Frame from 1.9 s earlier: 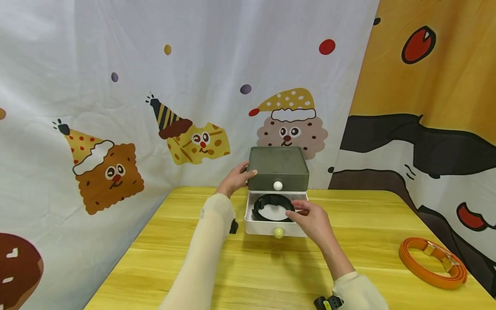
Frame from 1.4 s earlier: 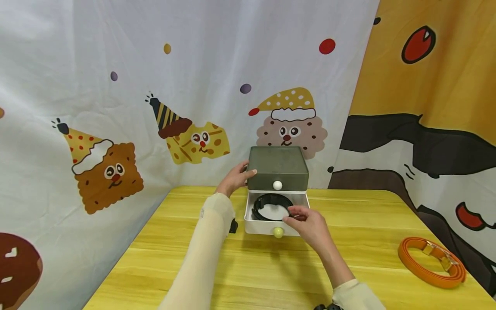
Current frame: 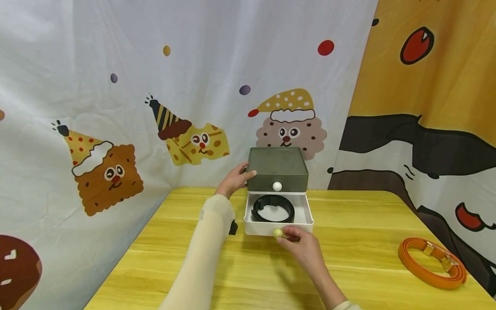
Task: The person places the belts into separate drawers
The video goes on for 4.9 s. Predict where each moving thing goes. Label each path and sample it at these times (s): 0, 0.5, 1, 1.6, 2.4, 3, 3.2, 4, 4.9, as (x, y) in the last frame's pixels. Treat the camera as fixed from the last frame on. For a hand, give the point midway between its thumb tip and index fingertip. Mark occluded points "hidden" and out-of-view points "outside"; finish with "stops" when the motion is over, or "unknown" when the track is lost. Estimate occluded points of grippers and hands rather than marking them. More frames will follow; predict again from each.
white drawer with yellow-green knob: (277, 220) (278, 219) (278, 218) (278, 213) (278, 208) (278, 205) (277, 204) stops
right hand: (280, 236) (279, 236) (280, 233) (279, 226) (279, 218) (279, 213) (279, 212) stops

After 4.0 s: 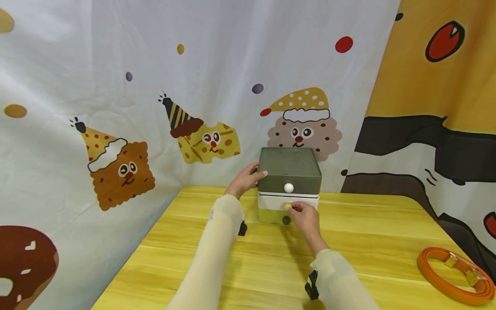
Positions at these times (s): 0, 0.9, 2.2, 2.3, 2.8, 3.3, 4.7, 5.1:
right hand: (290, 209) (292, 211) (289, 222) (289, 222) (289, 222) (289, 224) (290, 233) (290, 235)

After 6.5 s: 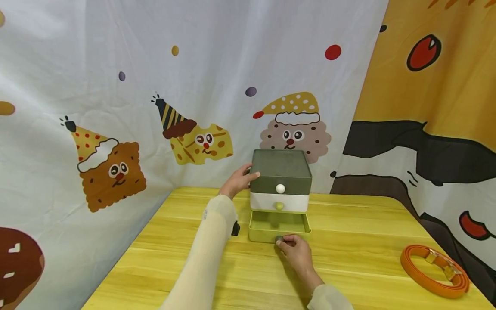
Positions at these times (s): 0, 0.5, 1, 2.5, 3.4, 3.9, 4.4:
right hand: (281, 242) (281, 245) (281, 248) (281, 250) (298, 240) (310, 234) (323, 231)

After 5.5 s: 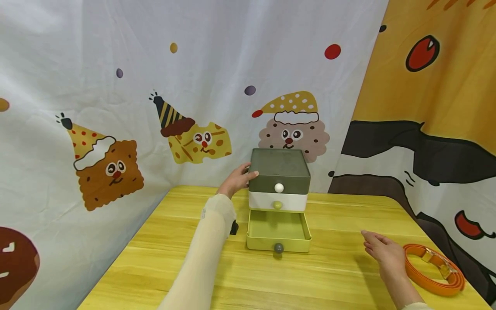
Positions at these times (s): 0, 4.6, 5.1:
coiled orange belt: (432, 270) (386, 247) (376, 241)
right hand: (367, 233) (406, 255) (399, 247)

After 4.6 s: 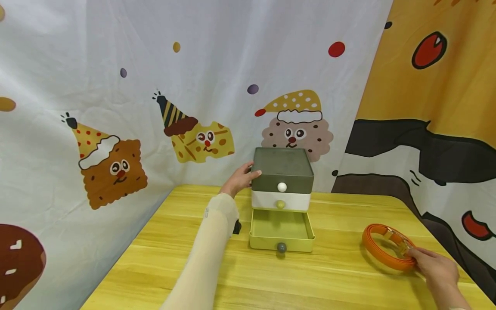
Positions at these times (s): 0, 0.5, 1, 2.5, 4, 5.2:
coiled orange belt: (391, 247) (381, 241) (363, 236) (332, 226) (301, 226) (285, 228)
right hand: (411, 256) (404, 247) (385, 239) (352, 225) (319, 222) (303, 226)

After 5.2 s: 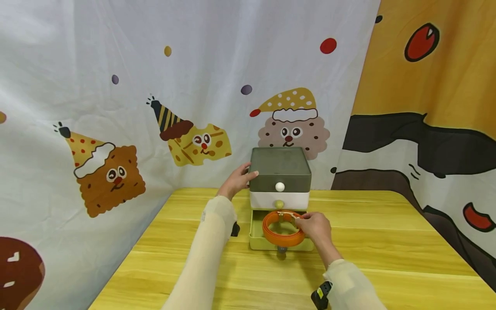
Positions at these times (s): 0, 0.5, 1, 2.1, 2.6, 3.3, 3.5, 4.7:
coiled orange belt: (284, 228) (282, 228) (279, 226) (278, 225) (272, 225) stops
right hand: (302, 225) (299, 227) (297, 226) (295, 215) (290, 215) (289, 215) (289, 215) (288, 226)

